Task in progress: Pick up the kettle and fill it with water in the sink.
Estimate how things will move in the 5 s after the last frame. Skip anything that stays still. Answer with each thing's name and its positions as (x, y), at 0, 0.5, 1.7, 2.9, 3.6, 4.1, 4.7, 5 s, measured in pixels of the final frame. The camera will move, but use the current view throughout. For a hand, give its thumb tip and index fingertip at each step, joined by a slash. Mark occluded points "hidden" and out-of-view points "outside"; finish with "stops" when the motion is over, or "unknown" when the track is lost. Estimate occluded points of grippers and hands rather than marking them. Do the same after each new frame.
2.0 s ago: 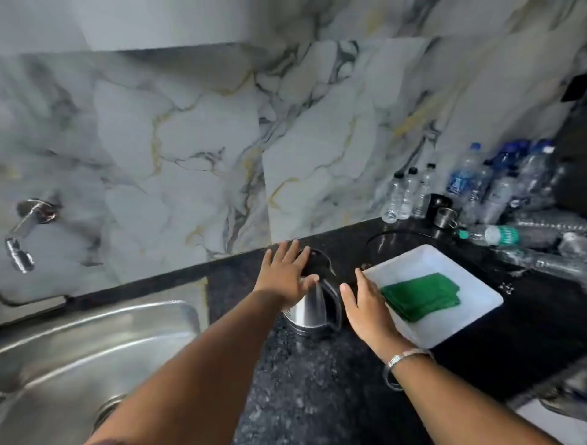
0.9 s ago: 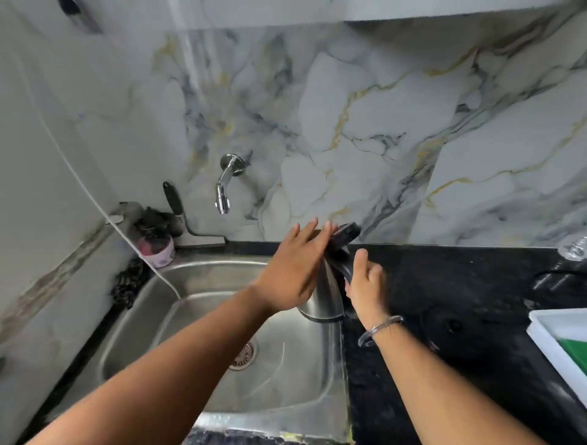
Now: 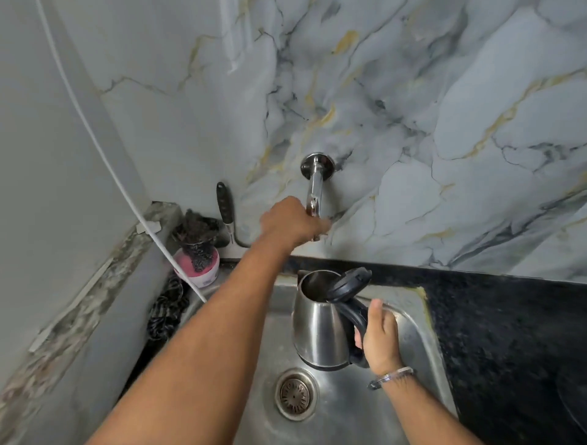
left hand: (326, 224)/(308, 231) (317, 235)/(324, 233) (285, 297)/(310, 299) (282, 300)/(306, 299) (283, 294)/(302, 296) (280, 296)/(300, 299) stops
right hand: (371, 298)/(363, 334) (371, 293)/(352, 332) (389, 279)/(363, 315) (395, 281)/(363, 313) (393, 279)/(363, 312) (383, 276)/(359, 310) (389, 280)/(359, 310) (390, 280)/(360, 313)

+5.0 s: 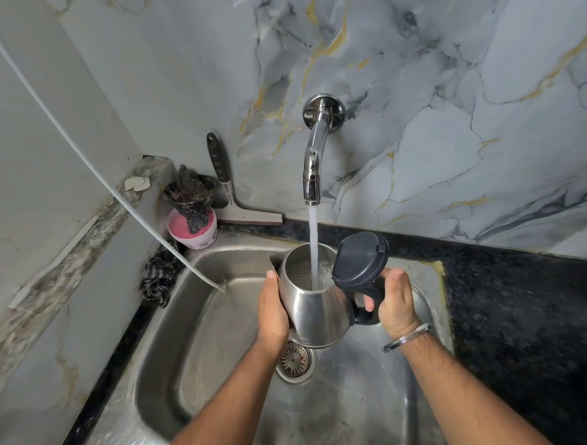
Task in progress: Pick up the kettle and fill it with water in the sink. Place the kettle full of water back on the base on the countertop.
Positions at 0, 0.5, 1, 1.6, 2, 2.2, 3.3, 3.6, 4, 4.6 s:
steel electric kettle with black lid and handle: (317, 299) (320, 301) (319, 300) (319, 300) (320, 299) (321, 298) (329, 289) (326, 288) (343, 325) (448, 444)
left hand: (271, 267)/(296, 268) (271, 271)/(297, 272) (271, 270)/(295, 271) (271, 270)/(297, 272) (274, 268)/(299, 270) (273, 268)/(298, 269) (328, 188)/(329, 185) (336, 172)/(311, 186) (404, 265)/(403, 219) (407, 343)/(411, 330)
right hand: (399, 256)/(361, 291) (399, 259)/(362, 287) (401, 259)/(361, 288) (402, 261)/(361, 289) (404, 261)/(363, 288) (405, 259)/(364, 287) (417, 260)/(371, 291) (410, 263)/(358, 286) (426, 290)/(376, 315) outside

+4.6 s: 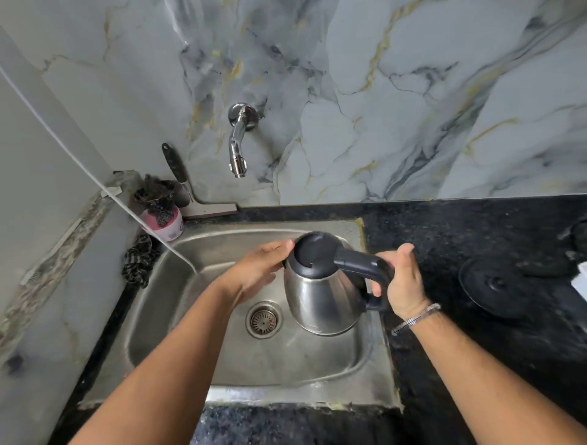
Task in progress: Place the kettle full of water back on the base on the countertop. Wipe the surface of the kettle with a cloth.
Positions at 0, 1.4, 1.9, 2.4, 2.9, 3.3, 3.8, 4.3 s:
steel electric kettle with black lid and handle: (322, 286) (539, 269) (564, 277) (576, 275) (578, 280) (565, 273) (552, 275) (547, 276)
green cloth: hidden outside outside outside outside outside outside (579, 284)
left hand: (297, 239)/(311, 241) (503, 232)/(503, 231) (541, 229)/(556, 252) outside/(586, 219) outside/(558, 246) outside/(571, 201) (583, 229)/(532, 201) (567, 222)/(507, 202)
right hand: (408, 236)/(369, 279) outside/(584, 249) outside outside outside outside outside (584, 281)/(555, 287)

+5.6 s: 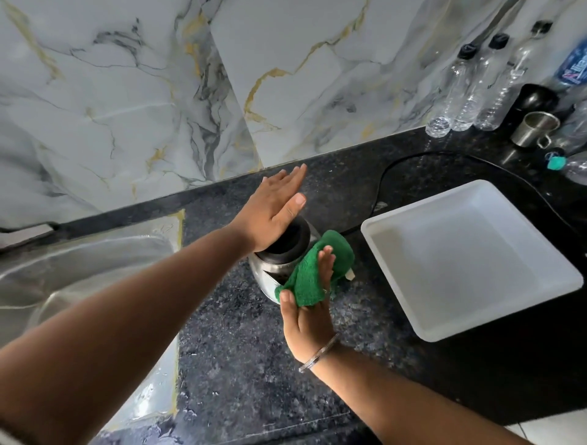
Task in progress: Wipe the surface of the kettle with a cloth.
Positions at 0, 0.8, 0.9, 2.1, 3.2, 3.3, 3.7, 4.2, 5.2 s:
green cloth: (316, 269) (311, 211) (313, 213) (346, 268) (295, 214) (301, 230) (296, 207) (283, 228) (289, 241)
left hand: (306, 194)/(301, 169) (301, 189)/(286, 154) (302, 189)/(289, 157) (288, 209)/(254, 191) (298, 260)/(254, 183) (298, 257)/(252, 184) (286, 266)/(247, 179) (290, 267)/(245, 176) (289, 267)/(250, 175)
right hand: (287, 284)/(324, 250) (302, 194)/(297, 213) (311, 212)/(304, 225) (355, 242)/(347, 242) (297, 222)/(297, 207) (304, 241)/(305, 214) (289, 178)/(315, 207) (292, 239)/(294, 222) (274, 226)/(282, 219)

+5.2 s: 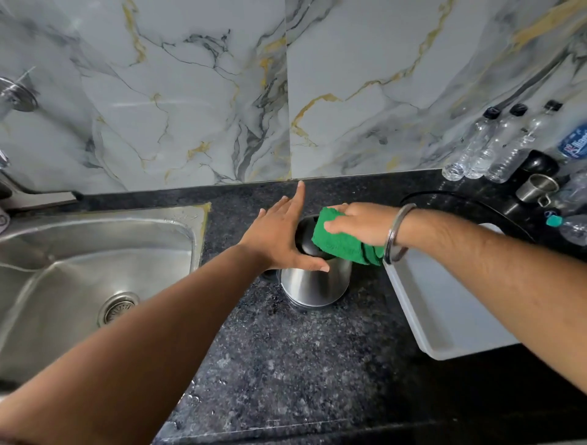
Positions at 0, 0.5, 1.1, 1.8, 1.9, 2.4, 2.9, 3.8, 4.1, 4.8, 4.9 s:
steel electric kettle with black lid and handle: (316, 263) (320, 262) (312, 264) (319, 258) (320, 257) (322, 258) (328, 256) (315, 259) stops
green cloth: (343, 240) (421, 235) (334, 255) (358, 266) (349, 273) (367, 272) (342, 311) (334, 239) (334, 228) (342, 238) (339, 236)
left hand: (333, 266)/(300, 180) (332, 266)/(303, 180) (330, 267)/(301, 178) (335, 266)/(307, 183) (335, 265)/(308, 184) (342, 244)/(294, 203) (350, 255)/(299, 207) (330, 270)/(309, 200) (329, 270)/(300, 193) (332, 269)/(297, 188) (332, 268)/(295, 186)
right hand: (322, 227)/(324, 224) (458, 185)/(418, 189) (317, 236)/(336, 237) (372, 249)/(368, 246) (354, 265)/(364, 251) (363, 268)/(365, 259) (326, 316)/(321, 314) (330, 263)/(331, 243) (325, 253)/(332, 245) (321, 238)/(321, 214) (331, 272)/(329, 214)

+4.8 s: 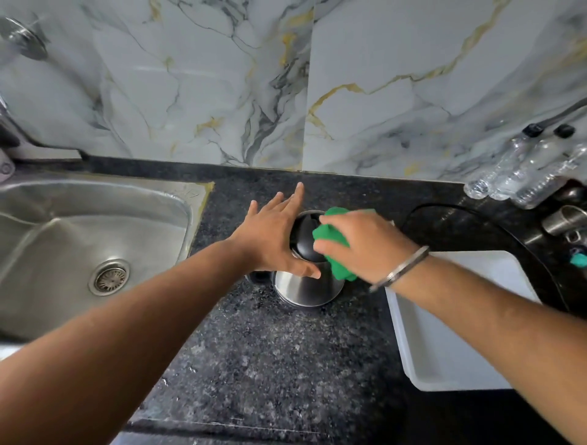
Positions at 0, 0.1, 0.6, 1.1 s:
steel electric kettle with black lid and handle: (309, 261) (307, 260) (307, 262) (328, 263)
green cloth: (337, 243) (335, 240) (352, 256) (511, 262)
left hand: (321, 274)/(299, 181) (322, 274)/(298, 179) (325, 273)/(295, 177) (427, 239)/(425, 198)
right hand: (313, 241)/(319, 213) (320, 278)/(328, 215) (335, 280)/(321, 250) (579, 249)/(490, 218)

